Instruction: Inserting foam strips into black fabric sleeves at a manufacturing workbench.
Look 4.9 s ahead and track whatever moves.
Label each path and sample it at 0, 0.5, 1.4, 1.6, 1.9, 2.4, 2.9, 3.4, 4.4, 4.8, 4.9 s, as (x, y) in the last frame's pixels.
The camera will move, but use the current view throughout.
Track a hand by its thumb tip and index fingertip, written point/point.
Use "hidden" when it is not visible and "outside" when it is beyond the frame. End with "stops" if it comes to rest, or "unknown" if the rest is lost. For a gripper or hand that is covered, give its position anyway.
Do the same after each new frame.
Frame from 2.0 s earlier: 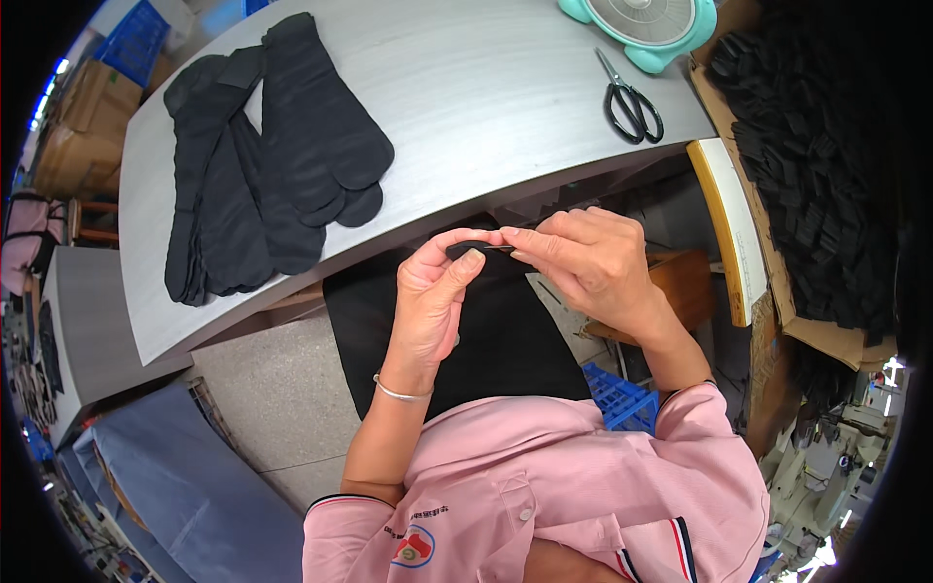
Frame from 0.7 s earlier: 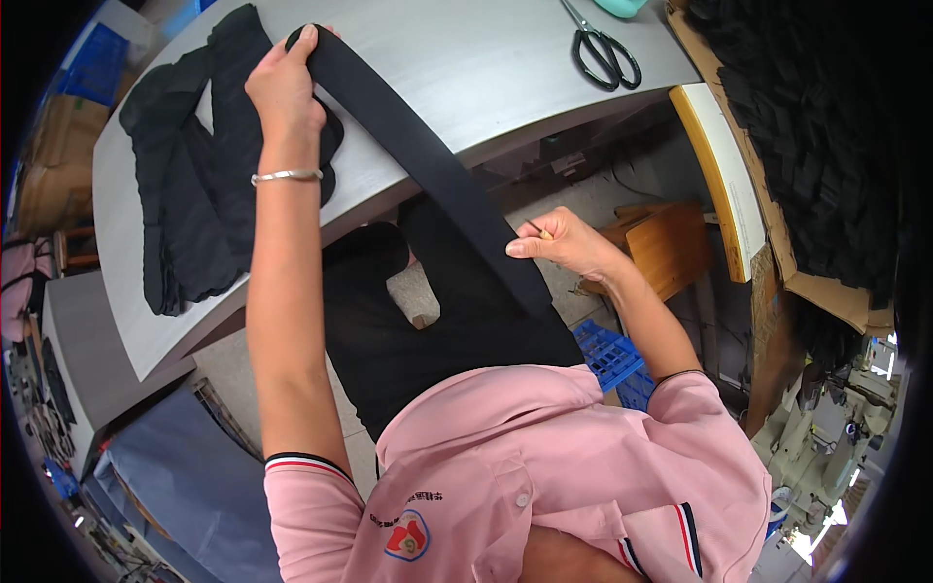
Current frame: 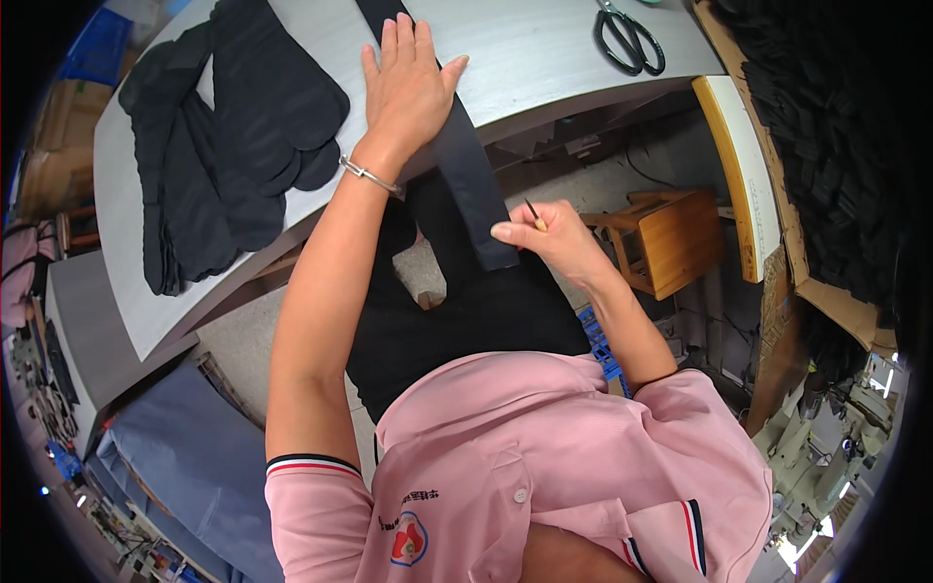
padded black fabric sleeve: (449, 131) (446, 113) (447, 137) (461, 123) (457, 95) (448, 103) (448, 103) (459, 101) (461, 104) (464, 112) (471, 111)
wooden-handled awl: (539, 223) (545, 236) (549, 279) (570, 274) (609, 299) (588, 292) (562, 284) (555, 286) (544, 288) (551, 276) (555, 285)
left hand: (463, 62)/(418, 22) (446, 174)/(431, 157) (457, 199)/(483, 180) (476, 172)/(505, 150) (466, 113)/(498, 110) (461, 118)/(492, 116) (458, 121)/(491, 120) (485, 132)/(515, 125) (488, 137)/(515, 135) (497, 153)/(522, 165) (503, 153)/(525, 165)
right hand: (493, 234)/(515, 248) (505, 241)/(511, 256) (513, 253)/(507, 263) (541, 237)/(529, 241) (567, 265)/(563, 234) (546, 247)/(563, 219) (534, 241)/(551, 208) (522, 232)/(510, 218) (532, 233)/(497, 270) (541, 222)/(506, 227) (544, 231)/(511, 233)

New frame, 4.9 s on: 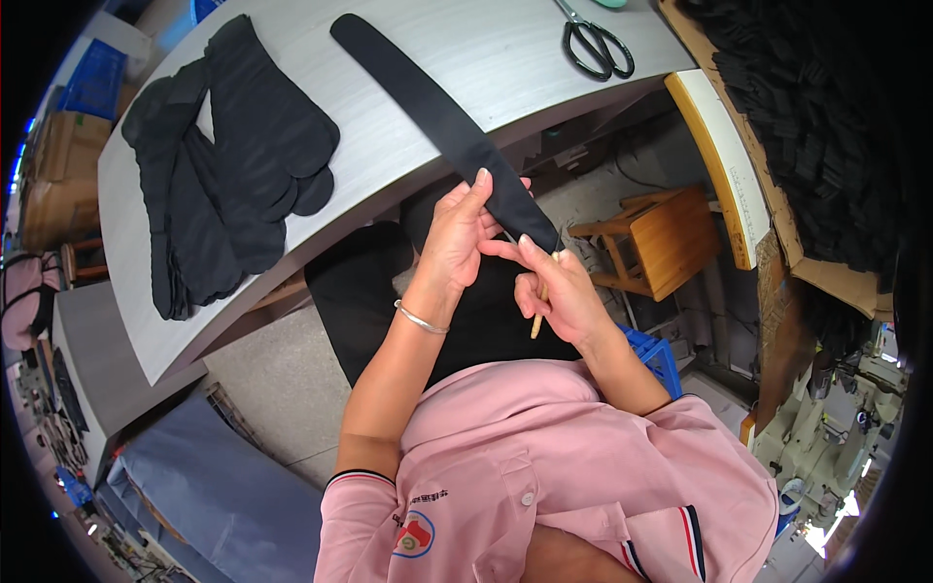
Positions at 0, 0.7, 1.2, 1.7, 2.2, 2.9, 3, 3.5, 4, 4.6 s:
padded black fabric sleeve: (452, 131) (424, 130) (433, 135) (436, 133) (437, 142) (443, 147) (437, 151) (440, 153) (445, 161) (439, 158)
wooden-handled awl: (545, 290) (554, 279) (553, 279) (543, 280) (551, 289) (547, 298) (540, 291) (525, 310) (554, 289) (549, 295)
left hand: (485, 168)/(508, 179) (466, 162)/(491, 163) (486, 180)/(505, 178) (494, 190)/(511, 191) (480, 186)/(496, 183) (457, 171)/(489, 163) (457, 173)/(488, 168) (467, 183)/(494, 185) (474, 184)/(502, 189) (488, 198)/(509, 198)
right hand: (530, 238)/(500, 244) (526, 240)/(524, 232) (524, 238)/(517, 231) (520, 237)/(507, 249) (526, 251)/(514, 264) (513, 279)/(508, 262) (513, 275)/(499, 259) (507, 262)/(480, 301) (522, 268)/(502, 269) (529, 246)/(512, 281)

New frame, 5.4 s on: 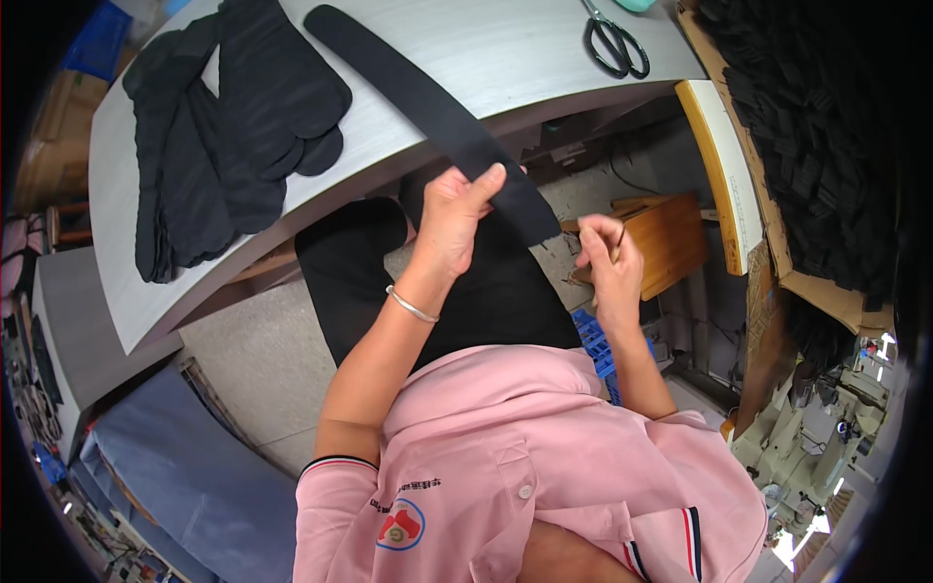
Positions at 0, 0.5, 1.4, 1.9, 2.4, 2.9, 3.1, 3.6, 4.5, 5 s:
padded black fabric sleeve: (445, 121) (485, 135) (534, 146) (605, 286) hidden hidden hidden hidden hidden hidden
wooden-handled awl: (614, 254) hidden hidden hidden hidden (633, 187) (584, 58) (554, 53) stops
left hand: (501, 169)/(509, 166) (491, 131)/(483, 126) (512, 66)/(472, 19) (490, 60)/(457, 28) (322, 83)/(299, 65) (347, 95)/(346, 85) (362, 94)/(362, 77) (363, 127)/(342, 79) unknown
right hand: (574, 233)/(576, 232) (555, 259)/(586, 273) (569, 278)/(587, 287) (606, 340)/(613, 345) (594, 384)/(595, 386) (578, 141)/(579, 122) (522, 42)/(517, 26) (736, 101)/(737, 87) (847, 188)/(844, 193) (833, 178)/(832, 178)

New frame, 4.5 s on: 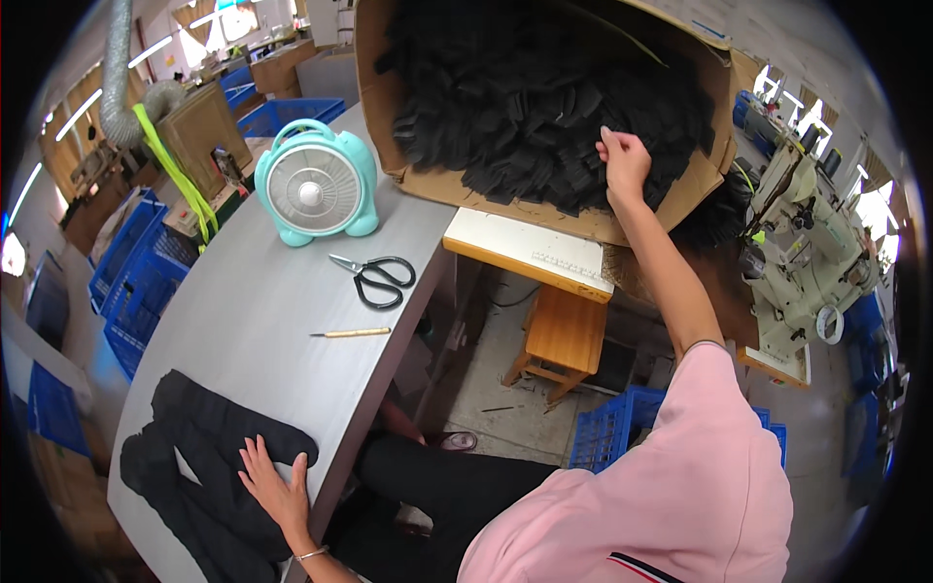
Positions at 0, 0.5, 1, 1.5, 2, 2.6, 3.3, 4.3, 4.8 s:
gray foam strip: hidden (585, 116) (356, 357) (343, 469) (340, 444) (387, 427) (405, 429) (389, 457) (394, 459)
flat black fabric sleeve: hidden hidden (252, 422) (252, 422) (252, 422) (246, 419) (272, 398) (293, 416) (292, 415)
right hand: (599, 122)/(604, 127) (582, 139)/(584, 137) (459, 452)/(457, 446) (458, 412)/(453, 397) (355, 456)/(332, 441) (397, 433)/(376, 410) (404, 427)/(395, 415) (367, 461)/(353, 432) (366, 459)/(359, 441)

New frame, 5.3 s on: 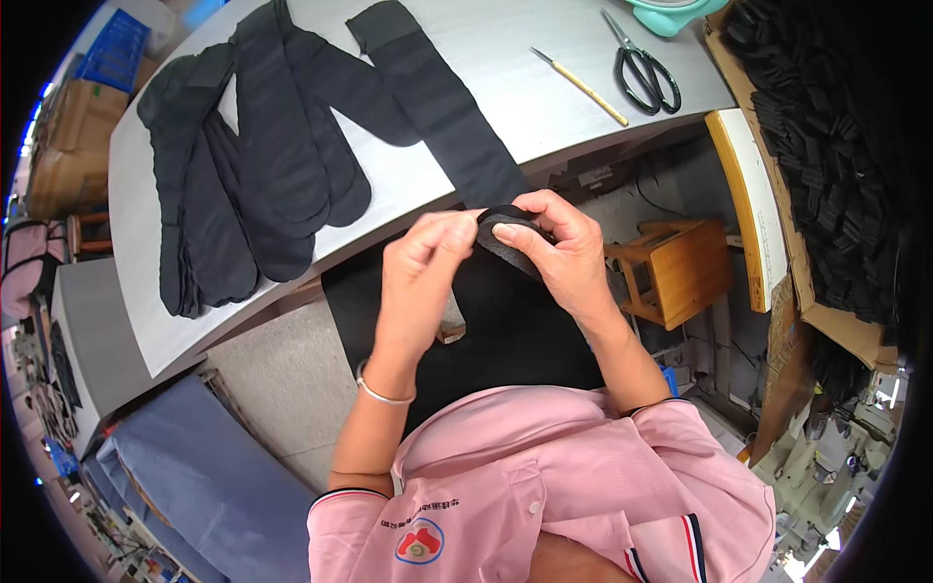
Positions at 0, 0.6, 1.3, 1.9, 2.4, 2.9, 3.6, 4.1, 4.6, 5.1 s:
gray foam strip: (522, 259) (538, 260) (546, 277) (541, 281) (531, 274) (545, 271) (549, 279) (561, 286) (556, 285) (541, 286)
flat black fabric sleeve: (445, 111) (452, 122) (456, 124) (451, 126) (454, 129) (461, 128) (451, 128) (452, 132) (448, 134) (445, 143)
left hand: (467, 223)/(479, 213) (500, 245)/(508, 238) (520, 245)/(520, 243) (499, 245)/(498, 242) (504, 240)/(500, 241) (517, 236)/(513, 234) (526, 225)/(522, 225) (509, 237)/(516, 244) (508, 221)/(527, 226) (527, 233)/(539, 227)
right hand: (504, 232)/(508, 218) (514, 247)/(540, 210) (528, 256)/(534, 245) (521, 260)/(530, 251) (520, 249)/(533, 243) (534, 247)/(548, 235) (534, 228)/(541, 217) (544, 223)/(561, 216) (540, 228)/(557, 225) (532, 245)/(546, 225)

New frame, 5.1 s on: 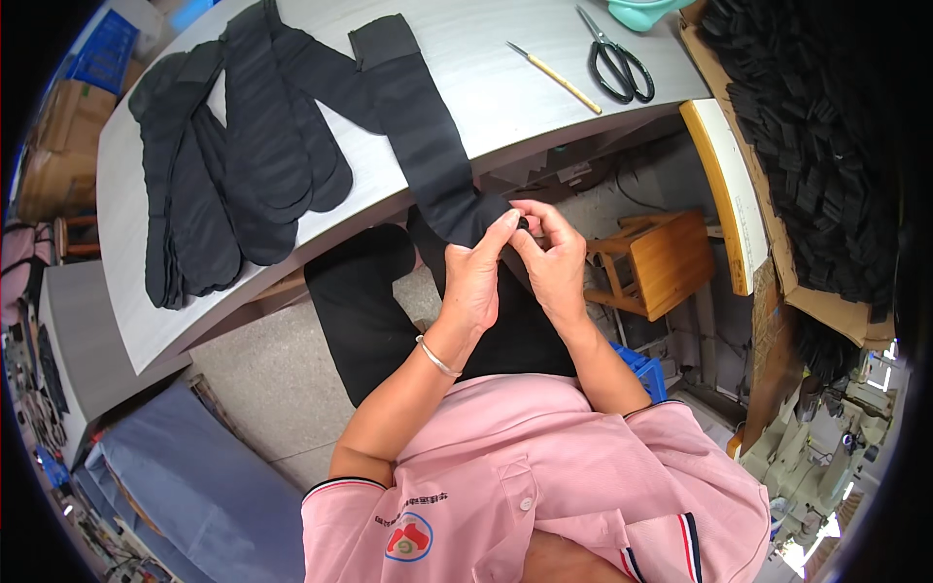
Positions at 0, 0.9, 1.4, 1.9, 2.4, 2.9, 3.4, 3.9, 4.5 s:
gray foam strip: (520, 271) (536, 273) (516, 272) (508, 246) hidden hidden hidden hidden hidden
flat black fabric sleeve: (424, 134) (430, 135) (434, 129) (416, 118) (428, 122) (431, 114) (452, 116) (448, 115) (433, 124)
left hand: (505, 218)/(517, 213) (493, 211)/(516, 215) (510, 219)/(522, 222) (482, 170)/(508, 173) (503, 195)/(518, 197) (482, 177)/(510, 182) (515, 189)/(532, 196) (515, 181)/(530, 196) (501, 174)/(512, 180)
right hand: (510, 231)/(523, 211) (518, 223)/(530, 222) (509, 223)/(522, 221) (505, 218)/(530, 175) (510, 245)/(501, 202) (507, 234)/(500, 213) (528, 255)/(516, 213) (508, 242)/(510, 220) (507, 257)/(509, 236)

